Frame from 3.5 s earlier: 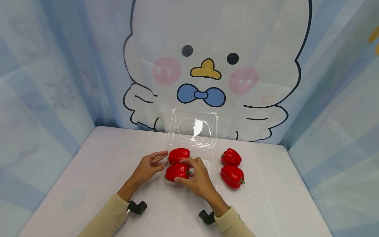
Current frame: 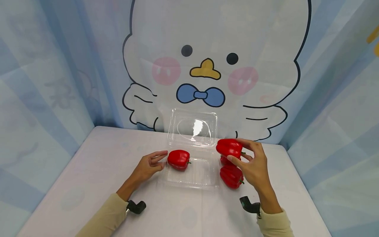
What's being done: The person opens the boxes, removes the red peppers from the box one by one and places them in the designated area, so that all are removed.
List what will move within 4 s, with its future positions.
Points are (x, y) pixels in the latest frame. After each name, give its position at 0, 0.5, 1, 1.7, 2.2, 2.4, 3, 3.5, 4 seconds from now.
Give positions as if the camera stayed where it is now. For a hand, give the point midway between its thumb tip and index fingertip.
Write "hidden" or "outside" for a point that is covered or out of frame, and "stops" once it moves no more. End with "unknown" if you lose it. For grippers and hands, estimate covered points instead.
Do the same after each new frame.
red bell pepper: hidden (241, 150) (251, 152) (255, 155) (256, 157) (256, 158) (255, 161) stops

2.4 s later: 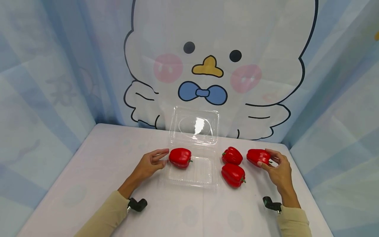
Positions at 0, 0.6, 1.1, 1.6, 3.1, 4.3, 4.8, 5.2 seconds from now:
right hand: (263, 155) (262, 157) (265, 156) (266, 156) (248, 145) (211, 153) (199, 155) (193, 156)

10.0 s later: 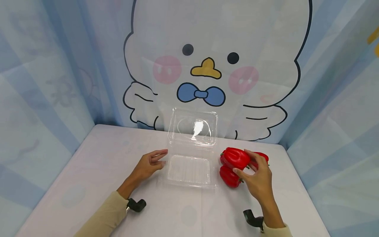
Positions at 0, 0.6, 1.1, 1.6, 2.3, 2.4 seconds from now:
red bell pepper: (236, 159) (254, 167) (259, 173) (258, 176) stops
right hand: (241, 159) (258, 167) (263, 173) (262, 175) (261, 175) unknown

